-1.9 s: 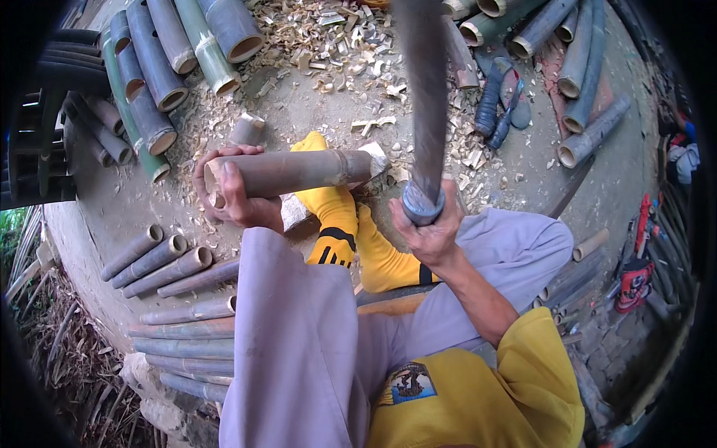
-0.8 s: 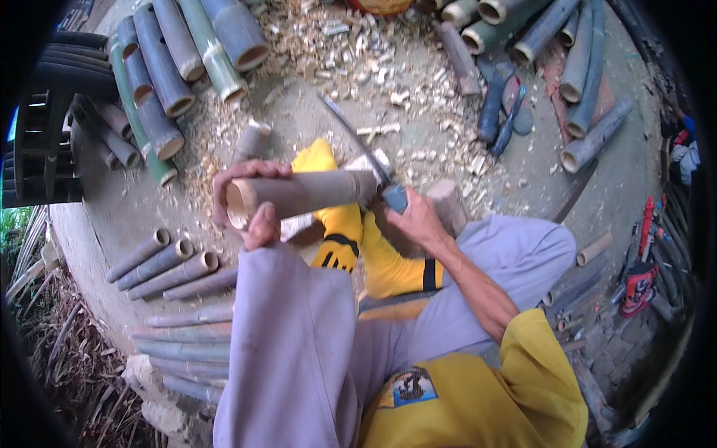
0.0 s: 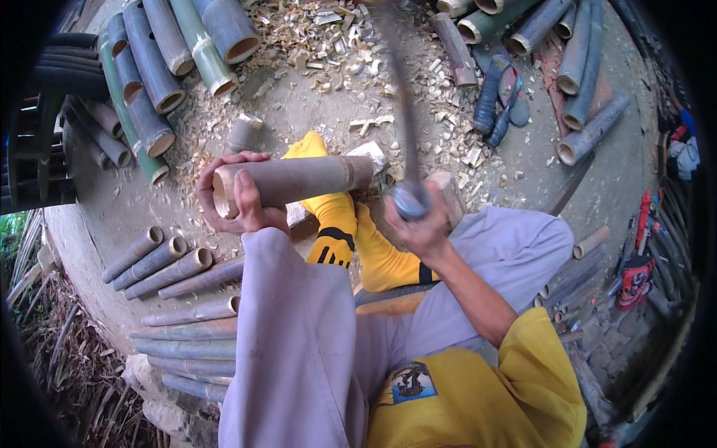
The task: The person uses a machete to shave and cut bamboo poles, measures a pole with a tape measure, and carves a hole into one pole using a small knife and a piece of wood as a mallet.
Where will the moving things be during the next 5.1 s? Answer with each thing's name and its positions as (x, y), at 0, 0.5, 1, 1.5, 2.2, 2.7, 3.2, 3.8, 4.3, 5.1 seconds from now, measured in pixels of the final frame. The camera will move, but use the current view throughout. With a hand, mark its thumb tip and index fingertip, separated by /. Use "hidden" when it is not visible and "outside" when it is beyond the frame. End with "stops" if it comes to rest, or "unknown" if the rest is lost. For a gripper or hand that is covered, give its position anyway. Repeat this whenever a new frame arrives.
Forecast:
machete with blue-grey handle: (408, 134) (352, 138) (413, 129) (399, 172) (357, 135) (360, 130) (362, 134) (409, 127) (375, 121) (362, 136)
short brown bamboo tube with shaved end: (294, 181) (296, 187) (291, 184) (296, 183) (296, 164) (298, 167) (290, 177) (291, 188) (284, 184) (293, 178)
left hand: (241, 175)/(214, 160) (263, 191)/(226, 158) (232, 183)/(211, 163) (240, 194)/(223, 168) (233, 151)/(207, 142) (243, 144)/(217, 140) (232, 170)/(207, 159) (252, 202)/(216, 165) (216, 180)/(193, 171) (227, 188)/(209, 163)

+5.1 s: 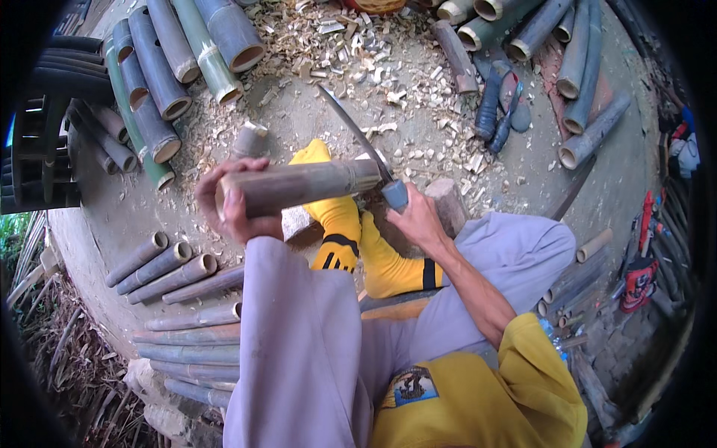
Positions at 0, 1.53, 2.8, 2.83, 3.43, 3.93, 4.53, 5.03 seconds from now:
machete with blue-grey handle: (365, 143) (408, 138) (367, 141) (367, 143) (371, 147) (354, 141) (465, 142) (361, 158)
short brown bamboo tube with shaved end: (298, 185) (304, 195) (323, 207) (323, 208) (316, 220) (343, 225) (350, 222) (348, 221)
left hand: (235, 194)/(216, 169) (273, 212)/(230, 183) (314, 242)/(274, 202) (311, 243)/(271, 204) (315, 248)/(283, 218) (352, 245)/(340, 211) (356, 243)/(346, 208) (356, 239)/(345, 204)
right hand: (391, 208)/(401, 191) (391, 208)/(413, 189) (391, 207)/(404, 189) (391, 209)/(403, 190) (393, 216)/(403, 194) (391, 224)/(403, 202) (394, 226)/(413, 203) (396, 217)/(411, 199)

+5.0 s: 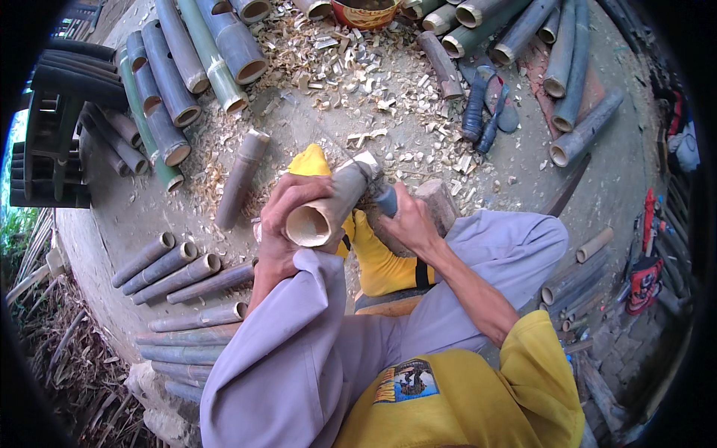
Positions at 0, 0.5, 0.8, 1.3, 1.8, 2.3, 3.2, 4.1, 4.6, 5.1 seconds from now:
machete with blue-grey handle: (353, 159) (470, 106) (527, 98) (530, 89) (532, 104) stops
short brown bamboo tube with shaved end: (329, 202) (315, 202) (294, 186) (215, 198) (304, 67) (327, 66) stops
whitish wooden chopping log: (367, 164) (367, 164) (367, 164) (367, 164) (367, 164) (367, 164) (367, 164) (367, 164) (329, 195) (286, 190)
left hand: (342, 226)/(331, 192) (328, 223)/(300, 186) (304, 193)/(277, 163) (208, 175)/(212, 180) (244, 114)/(247, 102) (301, 250)/(301, 245) (301, 284)/(299, 278) (290, 286)/(287, 280) (268, 243)/(261, 239) (264, 268)/(260, 262)
right hand: (386, 213)/(400, 196) (448, 172)/(465, 162) (512, 131)/(529, 130) (522, 125)/(538, 119) (534, 162)/(544, 146) (490, 208)/(493, 195) (476, 217)/(478, 201) (396, 274)/(394, 257) (395, 257)/(393, 242) (404, 251)/(403, 235)

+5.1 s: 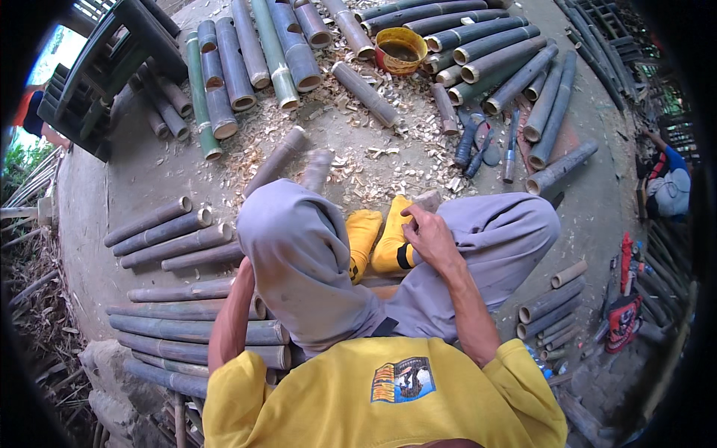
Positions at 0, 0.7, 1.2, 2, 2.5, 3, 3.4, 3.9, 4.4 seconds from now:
short brown bamboo tube: (277, 160) (277, 160) (277, 160) (277, 160) (277, 160) (262, 176) (251, 171) stops
whitish wooden chopping log: (317, 172) (200, 238) (212, 262) stops
long green bamboo pole: (274, 50) (274, 50) (274, 50) (297, 111) (315, 153) (316, 155) (318, 154) (306, 157) (298, 150)
small brown wood block: (445, 109) (445, 109) (445, 109) (445, 109) (445, 109) (445, 109) (445, 109) (443, 104) (361, 145)
left hand: (271, 247)/(267, 245) (189, 235)/(182, 227) (278, 121)/(263, 112) (337, 194)/(317, 186) (340, 208)/(314, 204) (276, 176)/(263, 153) (332, 170)/(314, 166) (333, 190)/(323, 182) (338, 199)/(319, 188)
right hand: (406, 226)/(406, 214) (391, 235)/(388, 224) (388, 247)/(385, 232) (387, 260)/(385, 243) (391, 286)/(389, 266) (388, 272)/(386, 254) (601, 248)/(593, 244) (443, 126)/(455, 116) (378, 161)/(379, 144)

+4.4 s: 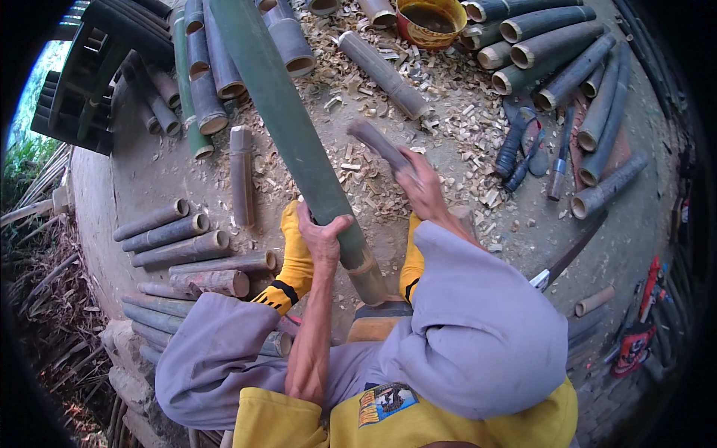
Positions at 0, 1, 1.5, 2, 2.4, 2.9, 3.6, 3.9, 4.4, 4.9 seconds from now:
short brown bamboo tube with shaved end: (382, 75) (390, 72) (556, 148) stops
long green bamboo pole: (300, 151) (355, 146) (374, 147) (381, 146) (386, 147) (388, 157) (372, 129) (382, 123) stops
small brown wood block: (381, 148) (396, 136) (396, 136) (359, 128) (355, 118) stops
orange and black tape measure: hidden hidden hidden hidden hidden hidden (503, 274) (513, 280) (452, 207) (414, 214)
left hand: (347, 216)/(327, 198) (383, 222)/(362, 203) (395, 219)/(369, 197) (406, 198)/(385, 186) (405, 198)/(392, 197) (406, 202)/(393, 201) (390, 192)/(379, 189) (414, 184)/(409, 171) (469, 215)/(459, 203) (424, 186)/(422, 195)
right hand: (401, 172)/(405, 146) (411, 115)/(424, 86) (529, 175)/(548, 180) (410, 145)/(413, 125) (447, 164)/(450, 150) (485, 289)/(498, 277) (498, 294)/(519, 275) (504, 292)/(525, 273) (462, 231)/(471, 201) (529, 145)/(532, 139)

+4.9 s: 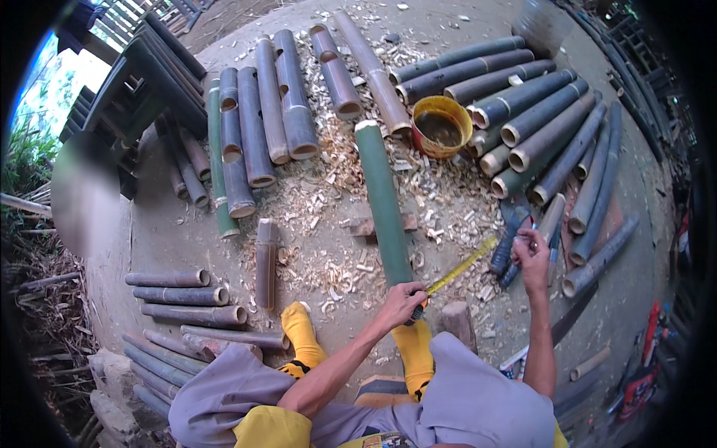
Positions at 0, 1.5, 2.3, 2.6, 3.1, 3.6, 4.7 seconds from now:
machete with blue-grey handle: (549, 260) (549, 260) (549, 260) (549, 260) (549, 260) (549, 260) (555, 238)
short brown bamboo tube with shaved end: (549, 220) (549, 220) (549, 220) (549, 220) (549, 220) (549, 220) (381, 206)
orange and black tape measure: (414, 310) (407, 324) (408, 327) (409, 328) (385, 337) (335, 300) (346, 300)
small knife with dark wrapped handle: (506, 244) (425, 285) (423, 290) (423, 289) (498, 267) (494, 238) (499, 241)
left hand: (424, 287)/(422, 294) (406, 297)/(415, 306) (407, 298)/(416, 309) (408, 300)/(416, 310) (398, 316)/(402, 322) (336, 278)/(335, 278) (421, 238)/(405, 214)
right hand: (516, 243)/(519, 236) (439, 298)/(435, 282) (442, 299)/(437, 284) (442, 297)/(437, 284) (491, 272)/(497, 252) (495, 227)/(513, 216) (546, 269)/(563, 255)

